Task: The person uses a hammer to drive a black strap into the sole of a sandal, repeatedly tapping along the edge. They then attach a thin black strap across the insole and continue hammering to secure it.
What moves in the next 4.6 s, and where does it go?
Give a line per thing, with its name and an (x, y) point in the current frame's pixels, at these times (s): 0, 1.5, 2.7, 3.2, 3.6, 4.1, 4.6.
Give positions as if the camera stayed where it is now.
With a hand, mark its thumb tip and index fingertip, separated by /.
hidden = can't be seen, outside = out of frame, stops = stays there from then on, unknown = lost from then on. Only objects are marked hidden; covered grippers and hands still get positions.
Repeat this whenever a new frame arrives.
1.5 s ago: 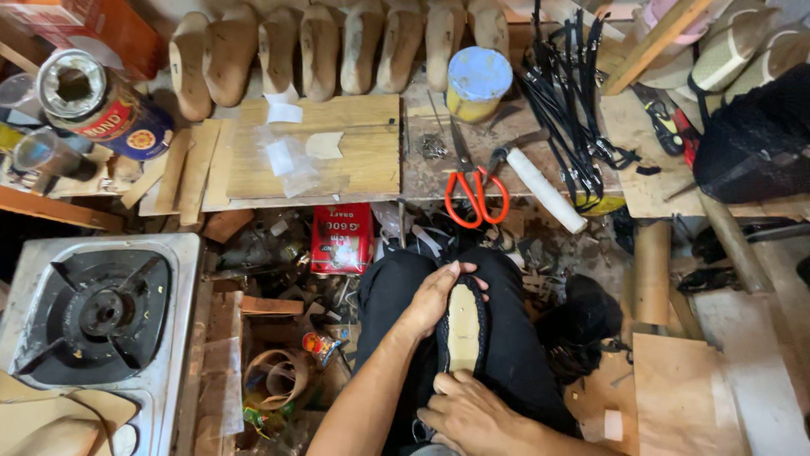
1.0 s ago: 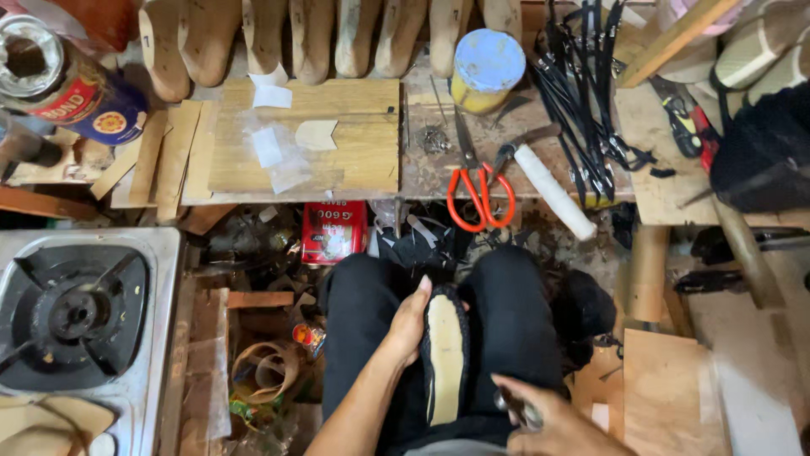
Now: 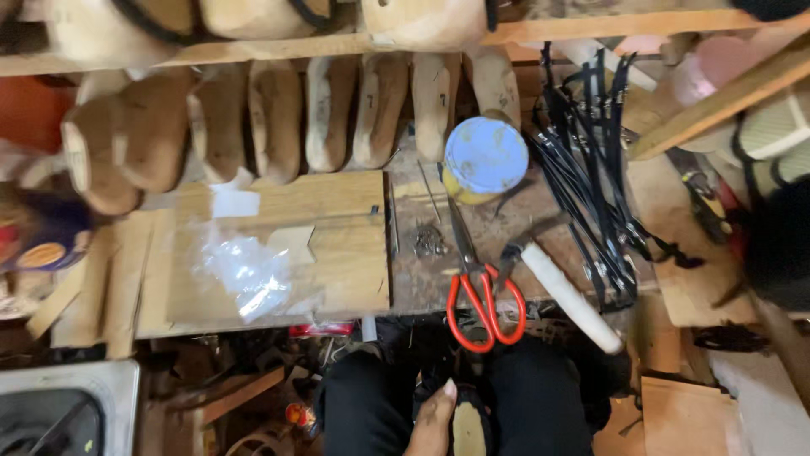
black mesh shoe on a wooden last: (470, 427) outside outside outside outside outside outside
left hand: (453, 372)/(480, 387) outside/(453, 449) outside/(455, 432) outside/(465, 419) outside/(471, 428) outside/(486, 435) outside/(465, 412)
right hand: outside/(423, 440) outside outside outside outside outside outside

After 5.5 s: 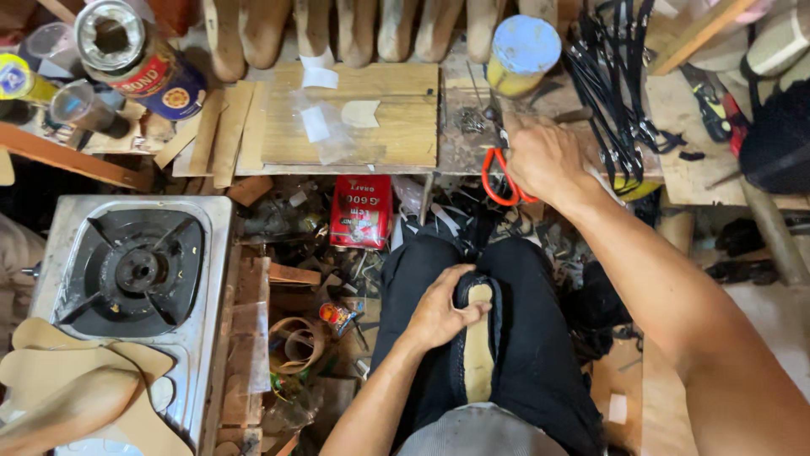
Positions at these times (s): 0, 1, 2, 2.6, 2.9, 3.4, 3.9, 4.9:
black mesh shoe on a wooden last: (477, 339) (510, 341) (484, 349) (477, 377) (471, 385) (475, 356) (469, 356) (454, 343)
lasting pincers with white-wrapped handles: (502, 137) (565, 341) (511, 366) (515, 409) (509, 415) (508, 375) (499, 382) (476, 366)
left hand: (486, 309)/(470, 266) (518, 339)/(508, 288) (483, 356)/(475, 292) (449, 363)/(463, 313) (458, 352)/(471, 355) (461, 322)/(473, 304) (466, 364)/(472, 317) (453, 350)/(463, 291)
right hand: (515, 145)/(506, 93) (564, 354)/(556, 360) (503, 375)/(510, 361) (501, 410)/(508, 403) (496, 418)/(505, 411) (494, 382)/(500, 372) (497, 397)/(487, 384) (460, 367)/(451, 380)

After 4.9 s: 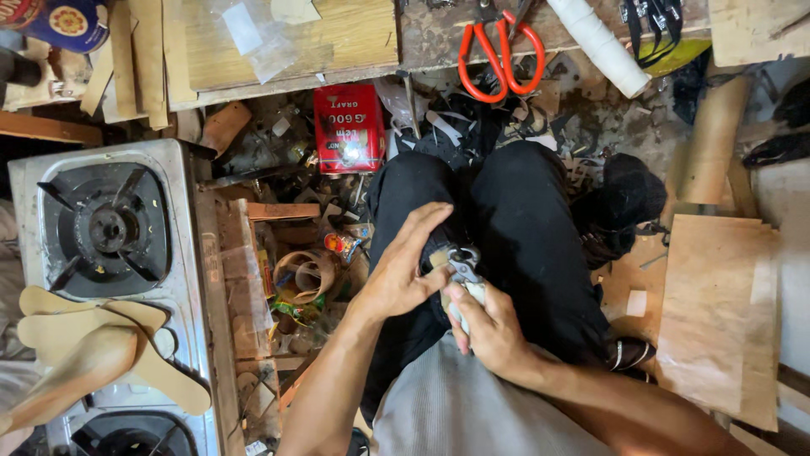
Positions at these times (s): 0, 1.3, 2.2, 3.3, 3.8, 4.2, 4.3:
black mesh shoe on a wooden last: (443, 266) (488, 347) (509, 272) (501, 204) stops
lasting pincers with white-wrapped handles: (466, 289) (561, 376) (569, 323) (518, 255) (532, 258) (508, 256) (506, 256)
left hand: (444, 273)/(448, 208) (482, 325)/(499, 301) (512, 316)/(490, 237) (484, 236)/(485, 197) (486, 228)/(486, 192) (485, 238)/(488, 199) (481, 238)/(488, 199)
right hand: (455, 289)/(447, 302) (539, 381)/(546, 378) (557, 322)/(541, 319) (521, 258)/(509, 246) (528, 263)/(514, 257) (510, 272)/(509, 239) (510, 273)/(511, 240)

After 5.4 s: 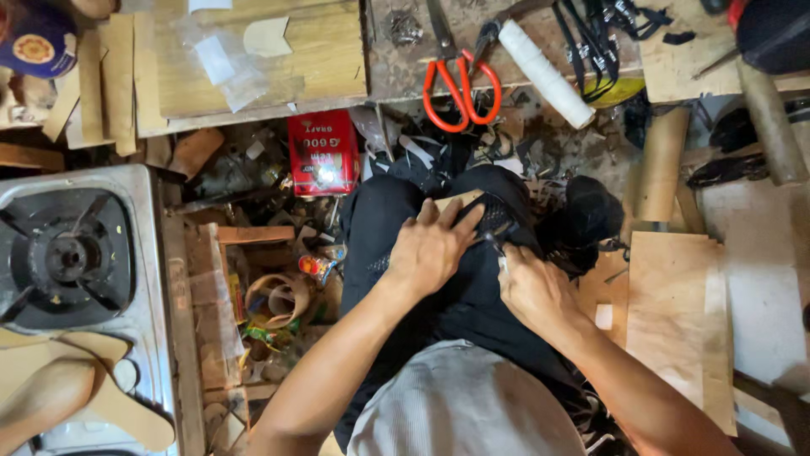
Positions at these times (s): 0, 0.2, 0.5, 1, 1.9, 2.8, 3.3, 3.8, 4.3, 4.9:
black mesh shoe on a wooden last: (463, 222) (458, 223) (464, 221) (452, 230) (436, 220) (452, 220) (459, 215) (459, 213) (460, 212) (445, 212)
lasting pincers with white-wrapped handles: (500, 256) (511, 252) (502, 247) (509, 270) (451, 282) (453, 268) (490, 259) (490, 249) (501, 246) (490, 219)
left hand: (469, 240)/(476, 208) (473, 237)/(479, 202) (463, 236)/(474, 196) (498, 229)/(488, 199) (409, 266)/(419, 230) (435, 246)/(440, 214) (439, 251)/(451, 213) (445, 235)/(450, 198) (439, 232)/(449, 189) (416, 272)/(402, 200)
right hand: (506, 264)/(505, 245) (508, 269)/(507, 255) (494, 259)/(505, 264) (500, 277)/(504, 288) (455, 295)/(448, 268) (458, 281)/(460, 260) (489, 272)/(489, 244) (495, 261)/(492, 235) (492, 242)/(490, 235) (480, 224)/(489, 227)

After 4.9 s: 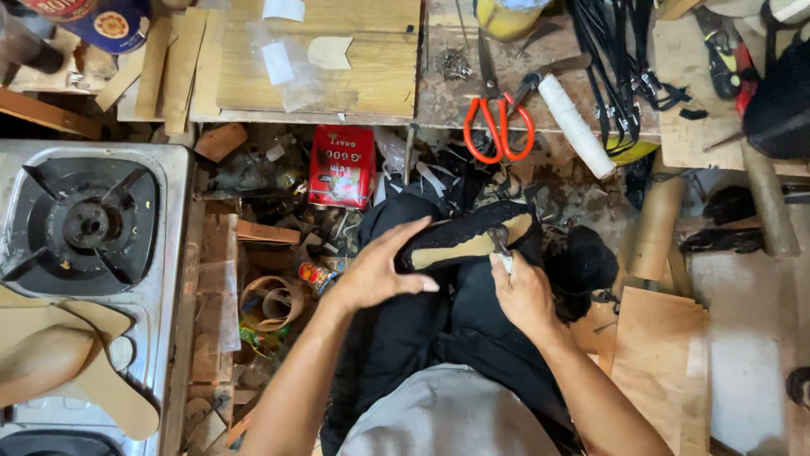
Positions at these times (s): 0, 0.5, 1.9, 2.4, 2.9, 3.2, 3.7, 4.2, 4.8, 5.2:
black mesh shoe on a wooden last: (466, 238) (470, 237) (494, 324) (488, 326) (480, 329) (473, 328) (476, 323) (494, 315) (493, 319) (498, 323)
lasting pincers with white-wrapped handles: (502, 252) (474, 261) (552, 321) (528, 327) (525, 321) (496, 308) (500, 319) (530, 284) (542, 305) (531, 328)
left hand: (430, 291)/(426, 220) (438, 272)/(424, 224) (506, 261)/(515, 273) (497, 269)/(505, 280) (487, 279)/(492, 281) (481, 265)/(487, 270) (474, 263)/(493, 246) (513, 298)/(519, 236) (513, 289)/(520, 244) (510, 305)/(530, 255)
right hand: (493, 255)/(500, 260) (468, 269)/(478, 268) (547, 333)/(552, 350) (525, 340)/(532, 347) (524, 334)/(514, 324) (488, 310)/(499, 312) (491, 323)/(484, 322) (566, 316)/(544, 269) (537, 317)/(539, 277) (527, 338)/(529, 294)

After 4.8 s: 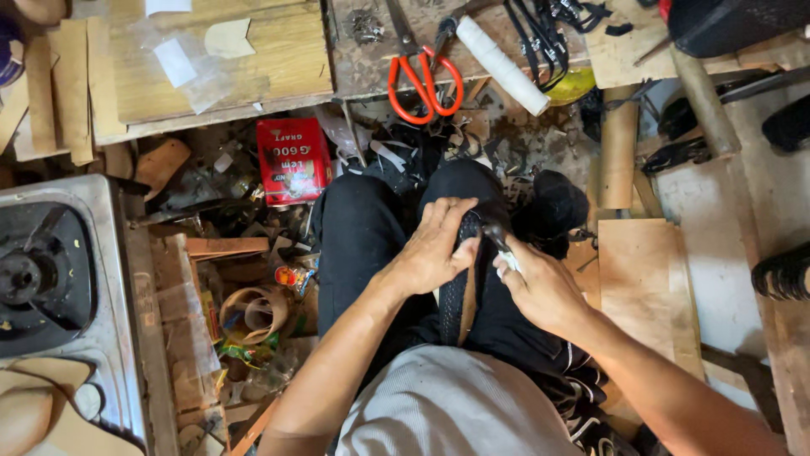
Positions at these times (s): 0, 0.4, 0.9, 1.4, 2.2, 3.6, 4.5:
black mesh shoe on a wooden last: (461, 279) (463, 282) (463, 284) (462, 286) (457, 290) (446, 279) (374, 234)
lasting pincers with white-wrapped handles: (505, 255) (501, 280) (502, 252) (504, 261) (486, 262) (490, 294) (414, 270)
left hand: (474, 245)/(472, 199) (472, 261)/(480, 207) (476, 254)/(483, 199) (479, 248)/(481, 206) (452, 253)/(465, 219) (423, 207)/(439, 214) (358, 247)/(350, 215)
right hand: (502, 267)/(498, 227) (499, 290)/(493, 247) (518, 277)/(507, 228) (502, 275)/(498, 237) (482, 275)/(491, 271) (478, 286)/(479, 277) (409, 278)/(407, 282)

